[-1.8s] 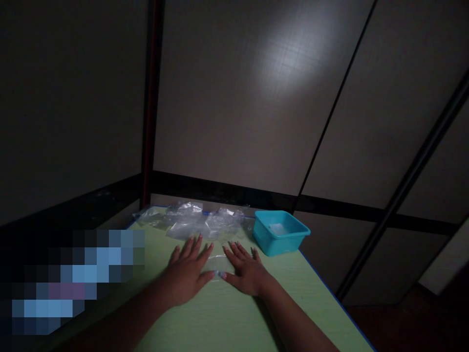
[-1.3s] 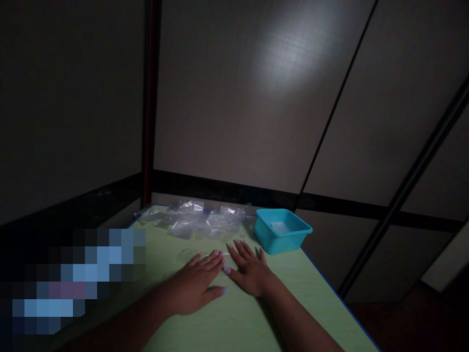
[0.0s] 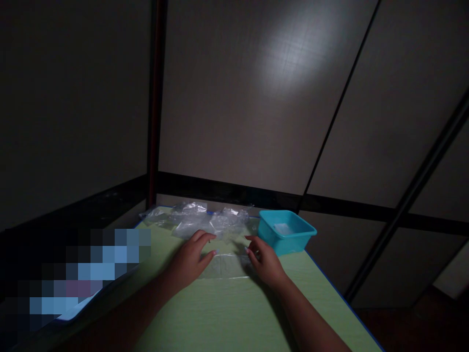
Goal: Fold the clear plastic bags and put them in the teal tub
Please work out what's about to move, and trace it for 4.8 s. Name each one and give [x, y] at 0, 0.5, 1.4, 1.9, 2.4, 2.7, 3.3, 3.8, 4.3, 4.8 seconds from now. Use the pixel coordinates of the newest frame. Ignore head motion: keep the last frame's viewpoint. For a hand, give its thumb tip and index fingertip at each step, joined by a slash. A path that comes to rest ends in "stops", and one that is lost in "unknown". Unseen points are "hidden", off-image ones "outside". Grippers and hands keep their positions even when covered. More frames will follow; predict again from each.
left hand: [214, 251]/[218, 240] [205, 231]/[206, 241] [199, 226]/[228, 239] [196, 224]/[228, 239] [194, 220]/[223, 232] [217, 251]/[223, 237] [229, 287]/[231, 262] [229, 285]/[231, 255] [225, 287]/[229, 260] [219, 278]/[221, 253]
right hand: [248, 249]/[246, 239] [258, 239]/[262, 244] [257, 240]/[260, 245] [257, 241]/[259, 245] [257, 244]/[259, 246] [245, 252]/[243, 241] [232, 265]/[230, 245] [232, 274]/[237, 242] unknown

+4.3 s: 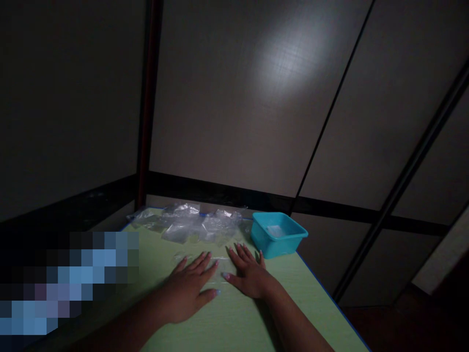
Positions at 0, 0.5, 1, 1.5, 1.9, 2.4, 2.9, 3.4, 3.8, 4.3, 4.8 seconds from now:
left hand: [216, 291]/[221, 263] [210, 282]/[213, 256] [207, 268]/[215, 259] [196, 273]/[209, 272] [199, 272]/[209, 272] [199, 273]/[209, 272] [200, 272]/[211, 269] [197, 254]/[201, 248] [202, 265]/[205, 260] [206, 276]/[212, 246] unknown

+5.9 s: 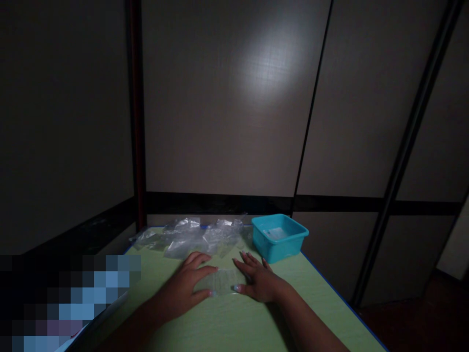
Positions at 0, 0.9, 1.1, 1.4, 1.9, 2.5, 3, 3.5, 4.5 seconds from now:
left hand: [209, 292]/[219, 271] [199, 268]/[193, 271] [197, 269]/[191, 271] [196, 266]/[190, 269] [193, 259]/[188, 261] [198, 257]/[193, 258] [198, 256]/[194, 256] [198, 262]/[189, 262] [196, 264]/[193, 256]

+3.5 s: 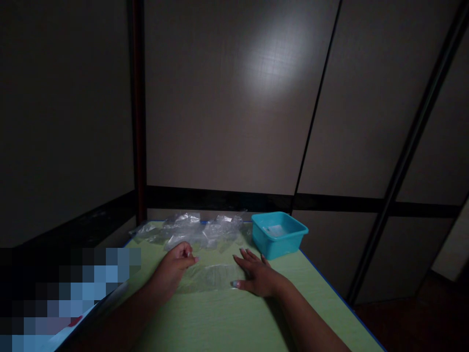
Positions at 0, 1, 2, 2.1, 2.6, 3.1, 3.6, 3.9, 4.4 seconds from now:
left hand: [198, 257]/[189, 256] [196, 259]/[194, 251] [214, 313]/[227, 287] [214, 313]/[227, 287] [213, 299]/[223, 271] [209, 280]/[217, 264] [210, 285]/[216, 265] stops

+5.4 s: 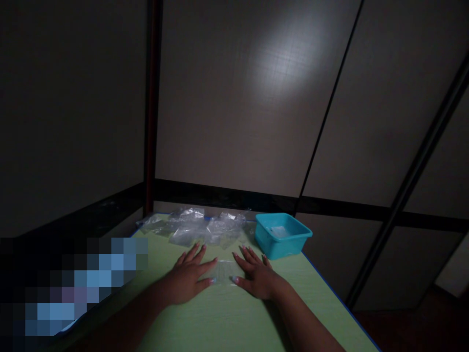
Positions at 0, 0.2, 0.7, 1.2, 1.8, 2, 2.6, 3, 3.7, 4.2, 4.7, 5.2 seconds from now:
flat clear plastic bag: hidden hidden [223, 272] [225, 270] [219, 270] [216, 271] [207, 272] [205, 272] [212, 272] [207, 270] [216, 270] [214, 270]

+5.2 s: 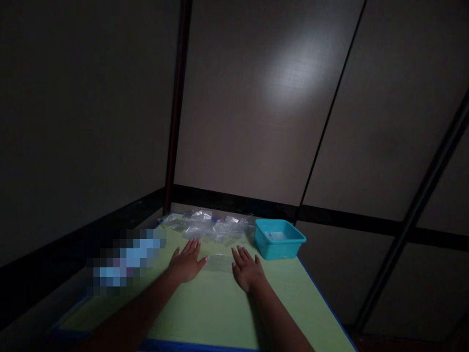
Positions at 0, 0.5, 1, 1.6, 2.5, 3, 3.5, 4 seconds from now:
left hand: [207, 257]/[200, 242] [205, 248]/[204, 238] [199, 247]/[198, 246] [197, 248]/[198, 248] [199, 250]/[198, 249] [197, 248]/[195, 248] [204, 254]/[200, 253] [204, 249]/[199, 251]
right hand: [234, 263]/[234, 249] [237, 265]/[235, 250] [225, 274]/[223, 255] [235, 255]/[226, 248] [236, 257]/[227, 253] stops

